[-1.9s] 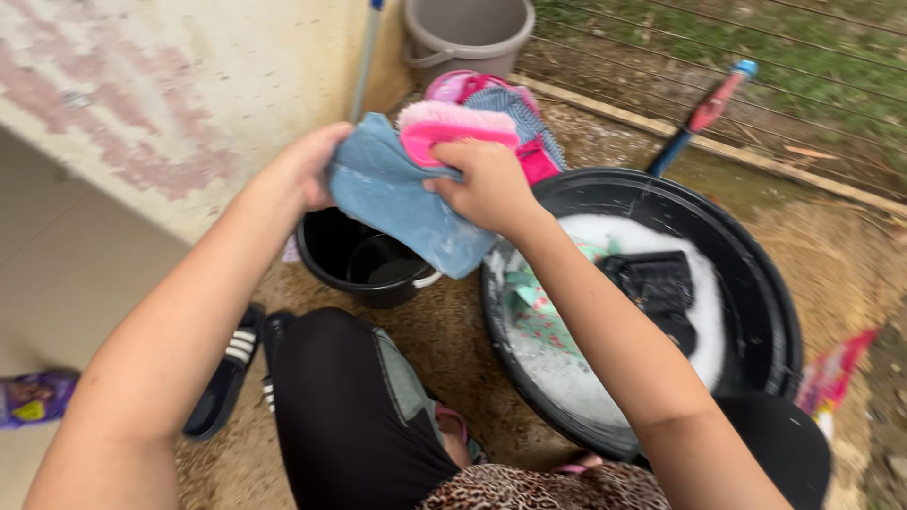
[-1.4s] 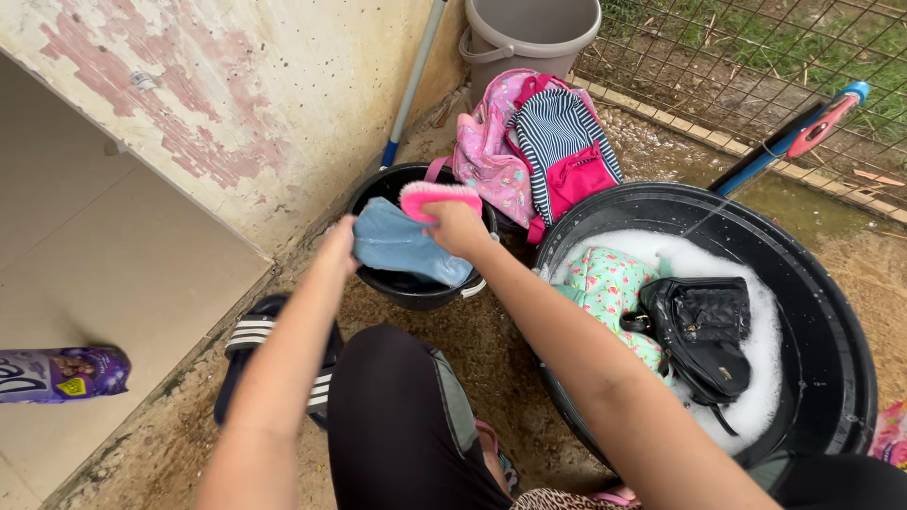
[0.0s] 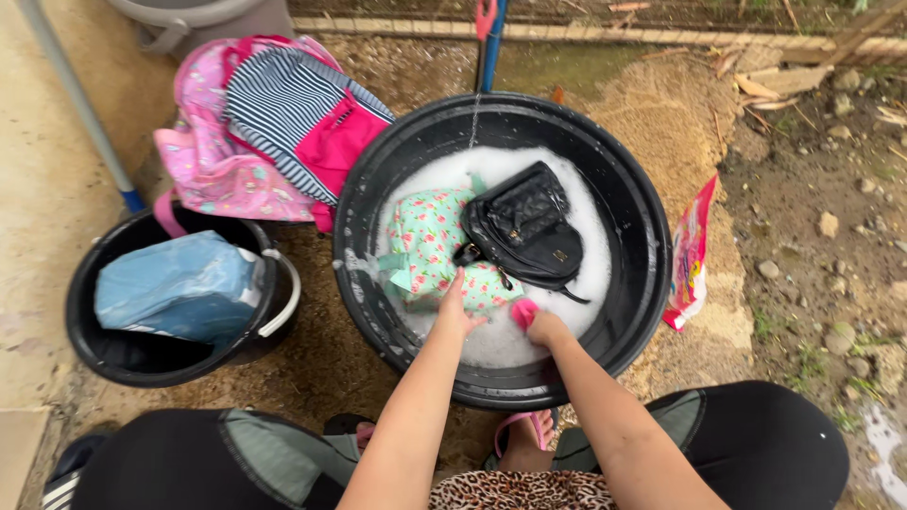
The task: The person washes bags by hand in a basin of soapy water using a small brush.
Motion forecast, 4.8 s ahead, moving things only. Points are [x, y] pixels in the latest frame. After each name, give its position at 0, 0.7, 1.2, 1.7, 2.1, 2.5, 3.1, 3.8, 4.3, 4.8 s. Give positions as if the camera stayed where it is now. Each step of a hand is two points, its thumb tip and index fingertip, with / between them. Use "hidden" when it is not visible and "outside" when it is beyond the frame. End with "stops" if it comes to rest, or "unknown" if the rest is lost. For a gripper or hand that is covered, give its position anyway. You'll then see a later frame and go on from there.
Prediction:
pink scrub brush: [524, 313] [576, 309] [598, 330] [527, 315] [568, 321] [542, 354] [447, 255] [421, 274] [542, 313] [465, 256]
mint green floral bag: [439, 248] [478, 223] [429, 256] [435, 269] [438, 278] [430, 291] [429, 298] stops
left hand: [458, 269]/[457, 286] [457, 239]/[446, 242] [381, 229]/[372, 233] [448, 279]/[375, 268] [395, 284]/[383, 283] [393, 311]/[372, 297] [391, 319]/[386, 309] [384, 318]/[377, 312] [398, 312]/[359, 256] [382, 277]/[374, 281]
right hand: [524, 323]/[529, 323] [569, 279]/[568, 295] [569, 321]/[580, 326] [518, 297]/[526, 312] [559, 330]/[576, 330] [521, 328]/[525, 338] [421, 256]/[439, 264] [414, 278]/[416, 273] [536, 323]/[552, 316] [465, 250]/[455, 243]

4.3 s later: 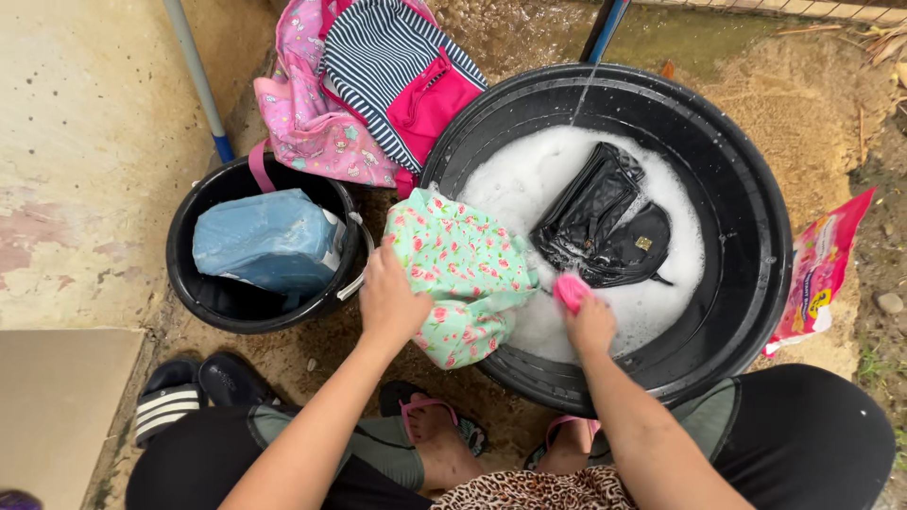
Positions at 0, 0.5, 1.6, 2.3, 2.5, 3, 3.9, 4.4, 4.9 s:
pink scrub brush: [571, 293] [495, 234] [481, 250] [579, 280] [577, 303] [417, 251] [456, 230] [591, 300] [502, 234]
mint green floral bag: [456, 276] [448, 274] [446, 275] [454, 276] [454, 278] [455, 280] [445, 275] [434, 217] [423, 242]
left hand: [424, 294]/[384, 234] [407, 254]/[398, 257] [403, 256]/[386, 247] [402, 255]/[386, 252] [403, 254]/[386, 255] [396, 242]/[386, 240] [397, 241]/[387, 239] [408, 202]/[391, 174] [370, 218]/[359, 212]
right hand: [565, 303]/[582, 296] [495, 228]/[484, 220] [456, 245]/[477, 255] [566, 286]/[589, 294] [560, 304]/[572, 318] [416, 242]/[415, 240] [446, 243]/[461, 245] [573, 303]/[595, 310] [507, 216]/[495, 226]

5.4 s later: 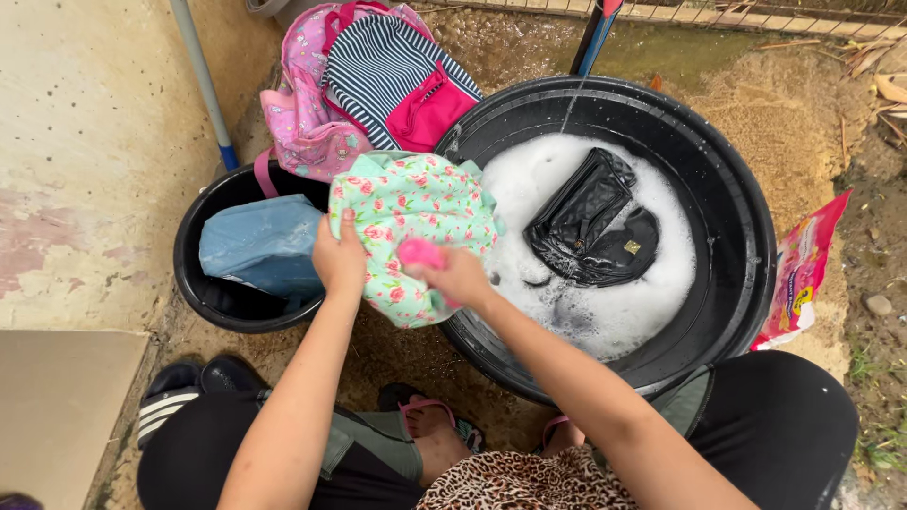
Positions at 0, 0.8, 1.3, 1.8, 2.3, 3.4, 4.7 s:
pink scrub brush: [422, 259] [432, 274] [465, 256] [520, 267] [518, 253] [454, 205] [421, 210]
mint green floral bag: [412, 231] [427, 232] [424, 235] [430, 239] [429, 229] [445, 258] [443, 262]
left hand: [348, 209]/[341, 213] [418, 272]/[385, 286] [402, 279]/[395, 266] [397, 267]/[387, 250] [394, 248]/[375, 242] [412, 281]/[413, 265] [442, 287]/[406, 275]
right hand: [415, 267]/[427, 269] [417, 270]/[428, 277] [447, 245]/[466, 259] [504, 275]/[527, 279] [520, 225]/[505, 235] [443, 214]/[469, 215] [412, 234]/[433, 216]

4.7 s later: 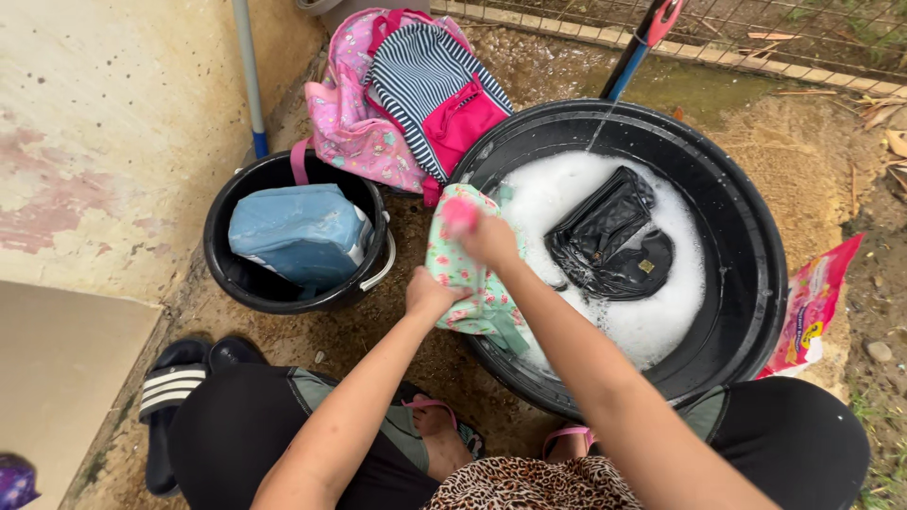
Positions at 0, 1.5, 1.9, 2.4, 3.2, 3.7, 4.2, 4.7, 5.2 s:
pink scrub brush: [459, 217] [455, 267] [558, 249] [568, 323] [443, 242] [505, 239] [511, 266] [480, 266] [587, 331]
mint green floral bag: [473, 269] [483, 266] [489, 270] [492, 176] [474, 226] [463, 239] [473, 241] [477, 246] [472, 233]
left hand: [471, 293]/[435, 278] [480, 308]/[428, 281] [471, 284]/[445, 270] [473, 184]/[431, 177] [409, 210]/[404, 227] [414, 215]/[408, 232] [433, 233]/[402, 230] [441, 256]/[427, 265] [438, 223]/[420, 240]
right hand: [448, 239]/[468, 223] [452, 278]/[471, 266] [544, 256]/[561, 244] [551, 321]/[555, 325] [432, 249]/[453, 241] [489, 247]/[501, 247] [499, 271]/[511, 274] [473, 273]/[484, 269] [567, 337]/[588, 347]

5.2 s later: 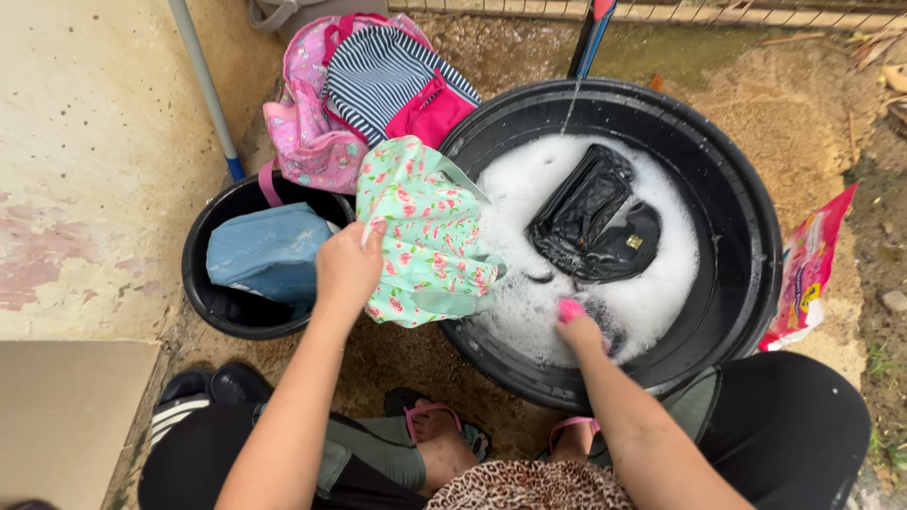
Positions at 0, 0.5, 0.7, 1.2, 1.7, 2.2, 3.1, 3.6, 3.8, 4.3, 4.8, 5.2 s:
pink scrub brush: [570, 312] [401, 261] [451, 245] [471, 252] [504, 304] [536, 233] [546, 228] [561, 256] [567, 257] [488, 283] [463, 293] [466, 293]
mint green floral bag: [421, 231] [428, 255] [418, 253] [421, 253] [421, 239] [436, 271] [490, 301] [492, 317] [481, 318] [482, 336] [471, 327] [472, 324]
left hand: [383, 226]/[369, 246] [372, 258]/[364, 259] [379, 255]/[369, 261] [379, 250]/[369, 260] [404, 239]/[392, 249] [410, 288]/[392, 290] [459, 239]/[439, 232] [445, 280]/[433, 258] [442, 275]/[429, 264] [419, 290]/[423, 282] [400, 262]/[389, 258] [433, 193]/[426, 181]
right hand: [550, 321]/[573, 327] [402, 254]/[409, 236] [427, 239]/[443, 250] [462, 246]/[479, 269] [494, 261]/[483, 282] [513, 237]/[504, 238] [533, 254]/[522, 239] [549, 280]/[554, 281] [561, 276]/[561, 285] [473, 252]/[467, 263] [413, 333]/[446, 294] [421, 322]/[448, 305]

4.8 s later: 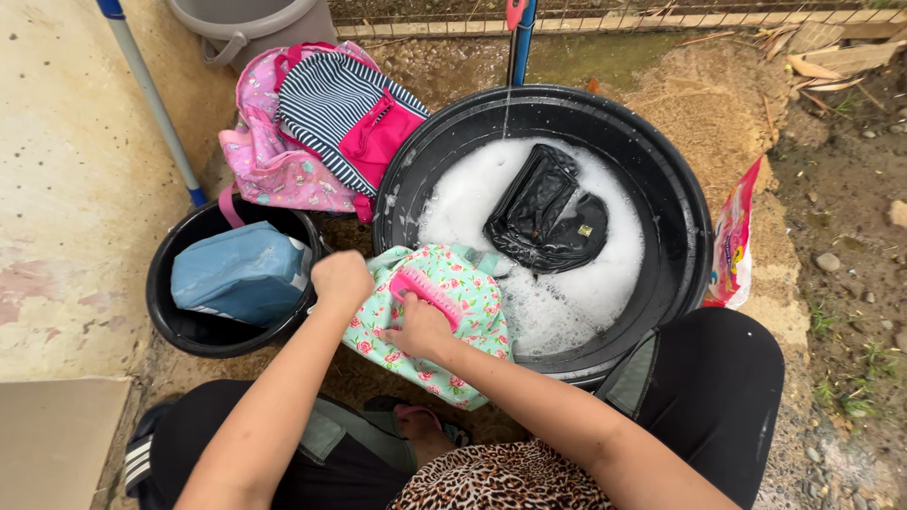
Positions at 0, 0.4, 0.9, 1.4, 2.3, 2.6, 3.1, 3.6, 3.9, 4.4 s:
pink scrub brush: [425, 295] [429, 294] [442, 294] [401, 298] [437, 270] [555, 274] [483, 263] [403, 275] [422, 273] [421, 272]
left hand: [364, 272]/[354, 269] [386, 202]/[378, 192] [386, 301]/[374, 303] [378, 308]/[372, 310] [379, 299]/[373, 299] [377, 312]/[376, 307] [377, 314]/[382, 302] [376, 307]/[367, 311] [364, 292]/[362, 299] [366, 294]/[366, 302]
right hand: [381, 336]/[410, 298] [388, 325]/[414, 308] [428, 309]/[432, 316] [384, 291]/[398, 295] [424, 286]/[450, 278] [543, 273]/[552, 274] [486, 241]/[481, 261] [392, 286]/[419, 287] [406, 283]/[435, 286] [406, 270]/[427, 281]

